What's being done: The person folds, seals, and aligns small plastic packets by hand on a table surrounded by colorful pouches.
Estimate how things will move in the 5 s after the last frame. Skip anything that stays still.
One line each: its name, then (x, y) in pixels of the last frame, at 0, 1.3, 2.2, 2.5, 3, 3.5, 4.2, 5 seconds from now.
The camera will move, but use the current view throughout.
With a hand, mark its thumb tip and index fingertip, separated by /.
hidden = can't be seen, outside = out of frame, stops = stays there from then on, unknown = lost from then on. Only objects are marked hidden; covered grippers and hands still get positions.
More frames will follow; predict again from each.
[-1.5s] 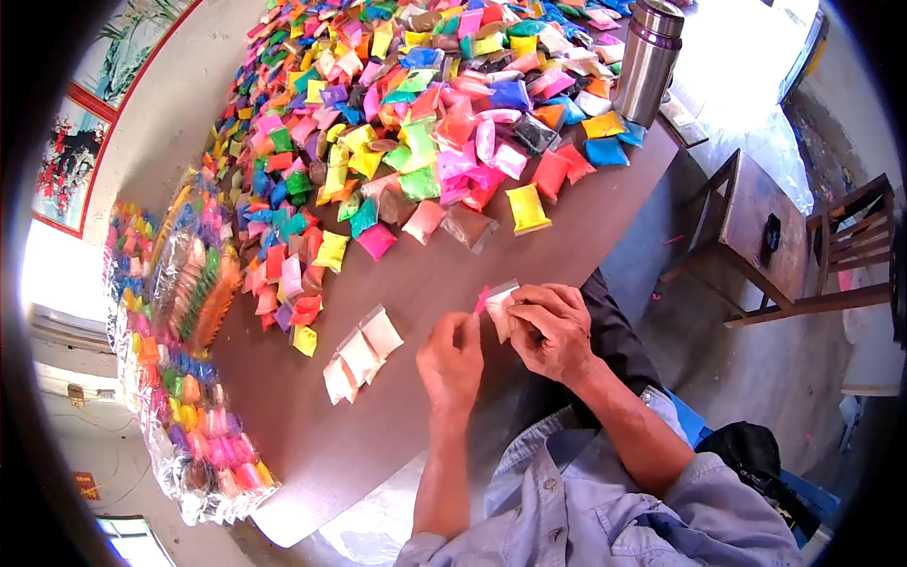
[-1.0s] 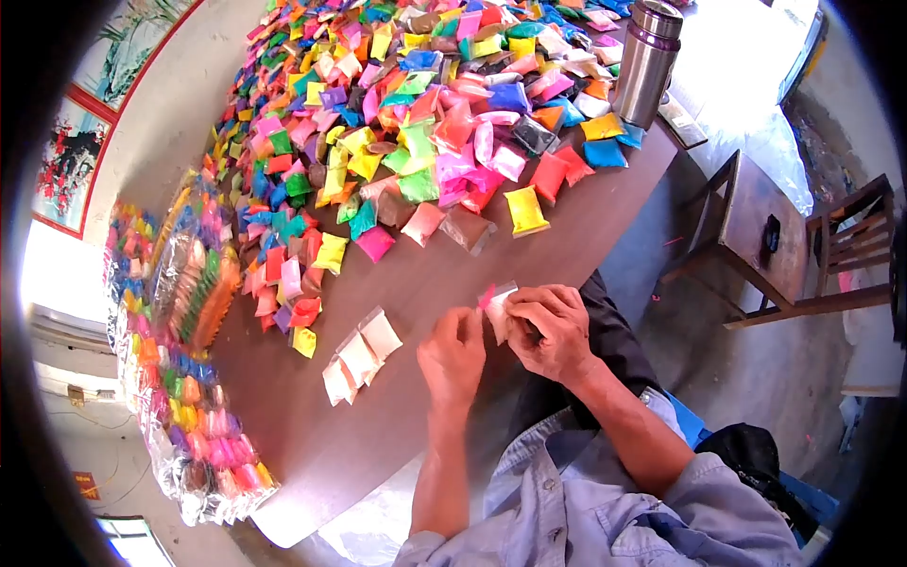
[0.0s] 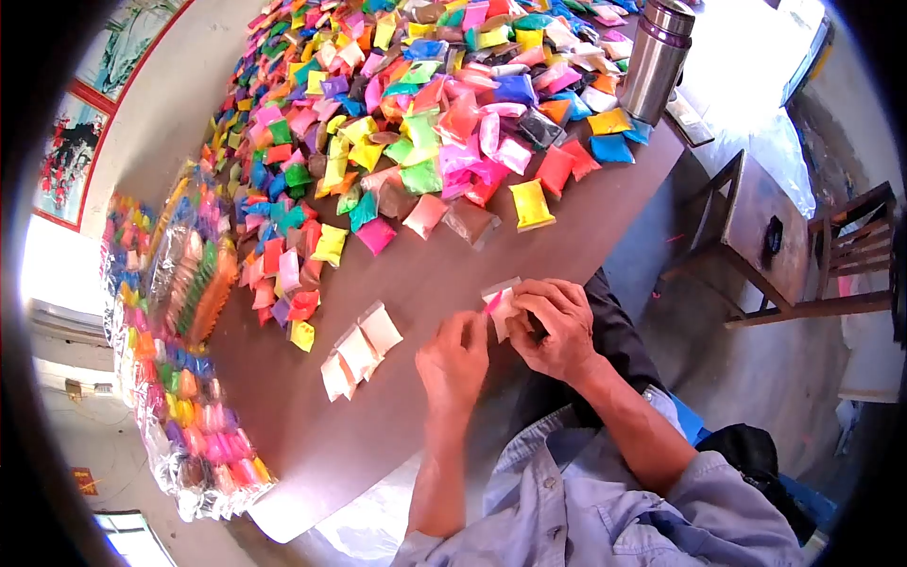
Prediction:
pale peach packet: (500, 309) (504, 310) (497, 312) (495, 312) (487, 313) (487, 313) (484, 313) (489, 328)
pink plastic knife tool: (492, 303) (503, 286) (477, 299) (485, 326) (482, 326) (464, 333) (456, 331) (501, 326)
left hand: (480, 320)/(475, 321) (485, 300)/(477, 300) (466, 317)/(462, 318) (475, 342)/(468, 345) (473, 343)/(467, 345) (462, 348)/(457, 353) (454, 351)/(448, 355) (488, 347)/(483, 347)
right hand: (520, 319)/(521, 303) (520, 323)/(519, 308) (518, 317)/(514, 301) (516, 316)/(507, 299) (515, 312)/(509, 300) (514, 311)/(512, 303) (511, 316)/(507, 301) (519, 323)/(526, 327)

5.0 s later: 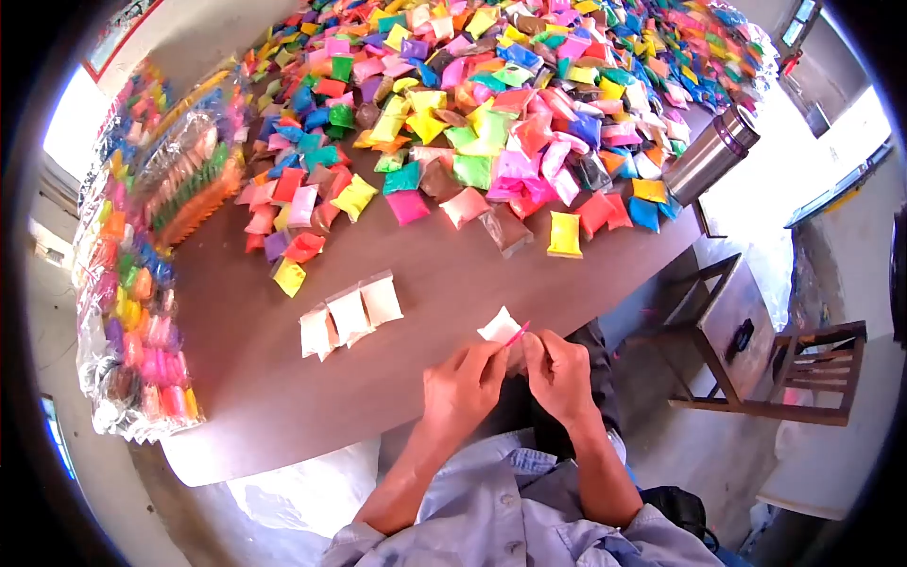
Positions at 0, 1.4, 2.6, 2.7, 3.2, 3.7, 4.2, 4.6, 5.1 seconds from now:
pale peach packet: (502, 333) (513, 344) (580, 308) (638, 295) (599, 303) (532, 310) (490, 338) (485, 339) (388, 293)
pink plastic knife tool: (516, 335) (519, 333) (423, 341) (423, 341) (394, 336) (246, 304) stops
left hand: (496, 351)/(493, 349) (501, 343)/(496, 343) (413, 359)/(409, 360) (413, 359)/(408, 360) (382, 355)/(379, 356) (245, 319)/(253, 326) stops
right hand: (530, 337)/(532, 343) (534, 342)/(536, 353) (606, 314)/(610, 325) (657, 303)/(654, 315) (625, 308)/(626, 316) (547, 324)/(562, 332) (515, 330)/(488, 318) (501, 343)/(501, 326) (388, 297)/(406, 293)

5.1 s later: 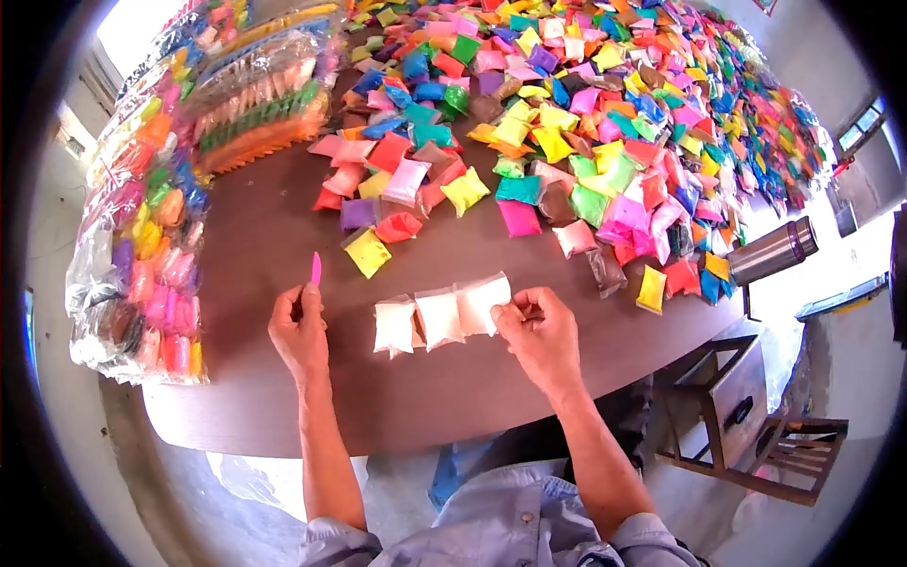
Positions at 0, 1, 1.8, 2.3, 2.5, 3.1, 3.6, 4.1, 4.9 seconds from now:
pink plastic knife tool: (316, 269) (315, 270) (318, 274) (458, 276) (532, 277) (512, 295) (516, 285) stops
left hand: (309, 285)/(312, 291) (309, 286)/(312, 294) (311, 289)/(308, 294) (508, 281)/(501, 270) (467, 156)/(458, 156) (444, 50)/(406, 52) (560, 108)/(558, 79) (388, 67)/(372, 56) (374, 59)/(371, 62)
right hand: (498, 311)/(510, 310) (535, 323)/(540, 308) (532, 330)/(534, 319) (538, 265)/(509, 263) (556, 248)/(537, 269) (524, 268)/(515, 283) (528, 256)/(519, 273) (525, 252)/(524, 270) (523, 253)/(535, 272)

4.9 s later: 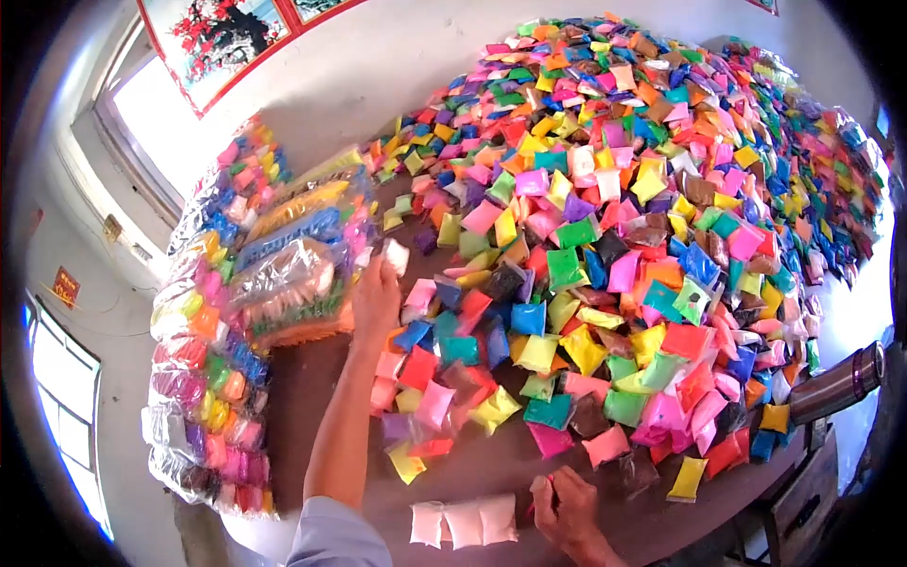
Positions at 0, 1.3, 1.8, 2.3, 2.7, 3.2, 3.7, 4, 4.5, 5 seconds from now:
pink plastic knife tool: (533, 506) (532, 506) (534, 506) (531, 507) (532, 505) (533, 504) (531, 510) (531, 529) (553, 534) (553, 534)
pale peach packet: (395, 257) (364, 393) (434, 276) (425, 461) (366, 366) (422, 288) (355, 454) (355, 503) outside outside
yellow packet: (407, 462) (407, 462) (426, 466) (443, 458) (424, 419) stops
left hand: (386, 264)/(387, 263) (350, 405)/(353, 403) (412, 283)/(424, 286) (397, 453)/(413, 460) (348, 365)/(359, 375) (395, 286)/(406, 282) (330, 453)/(351, 453) (324, 502)/(342, 505) outside (609, 557)/(608, 548)
right hand: (540, 479)/(551, 495) (538, 480)/(548, 491) (546, 478)/(547, 489) (540, 479)/(548, 492) (540, 477)/(550, 491) (548, 477)/(549, 488) (537, 476)/(545, 482) (536, 496)/(548, 481) outside/(563, 566) (624, 560)/(617, 554)

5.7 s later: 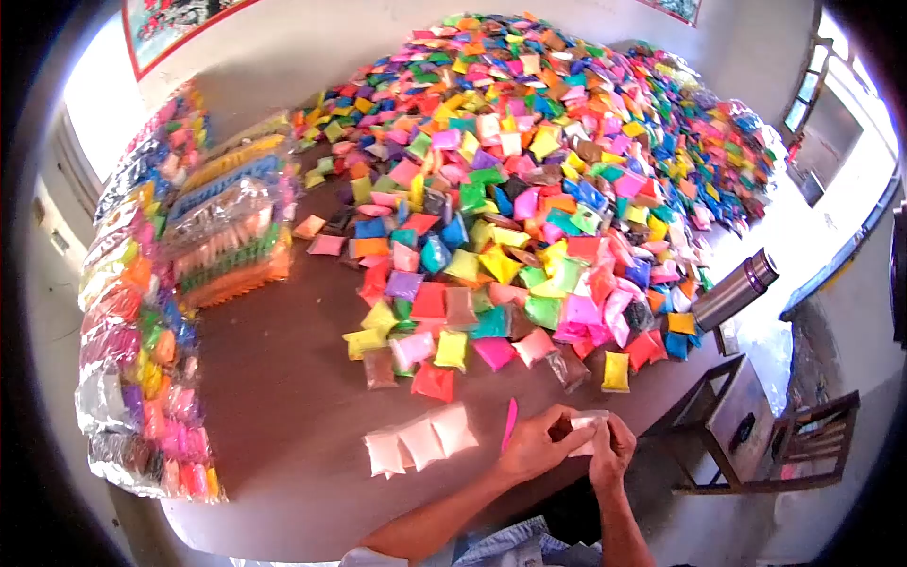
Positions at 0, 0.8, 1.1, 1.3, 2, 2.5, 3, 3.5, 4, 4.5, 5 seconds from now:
pale peach packet: (587, 432) (580, 423) (571, 420) (582, 418) (582, 416) (582, 423) (580, 425) (578, 428) (582, 424) (589, 416) (590, 417)
left hand: (588, 424)/(576, 416) (586, 433)/(581, 418) (581, 428)/(578, 414) (581, 434)/(572, 434) (576, 426)/(573, 422) (577, 428)/(565, 429) (576, 426)/(562, 428) (569, 422)/(563, 420) (574, 425)/(563, 427) (581, 432)/(564, 433) (585, 435)/(568, 434)
right hand: (596, 422)/(595, 434) (598, 417)/(586, 419) (592, 413)/(576, 423) (602, 411)/(584, 416) (595, 417)/(586, 416) (592, 421)/(584, 422) (591, 421)/(582, 420) (587, 421)/(577, 419) (593, 418)/(584, 422) (606, 416)/(595, 426) (606, 415)/(592, 416)

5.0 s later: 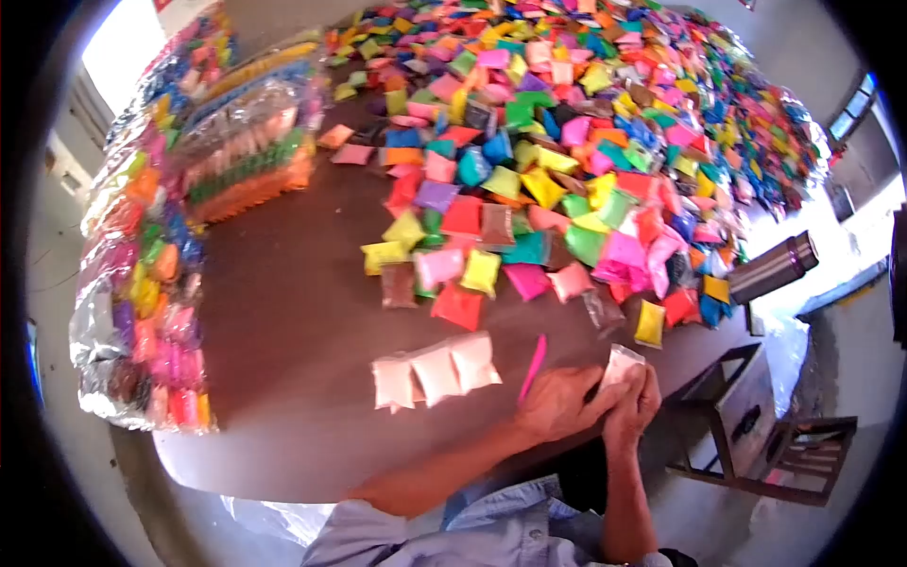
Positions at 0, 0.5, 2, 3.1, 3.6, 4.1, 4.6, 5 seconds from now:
pale peach packet: (622, 369) (622, 362) (604, 378) (606, 376) (606, 374) (605, 368) (609, 360) (610, 362)
left hand: (617, 387)/(597, 384) (611, 380)/(593, 381) (603, 368)/(597, 366) stops
right hand: (638, 369)/(623, 369) (633, 370)/(624, 370) (618, 372)/(611, 378) (620, 377)/(617, 370) (621, 375)/(617, 367) (617, 373)/(614, 363) (622, 370)/(622, 357) (614, 375)/(614, 366)

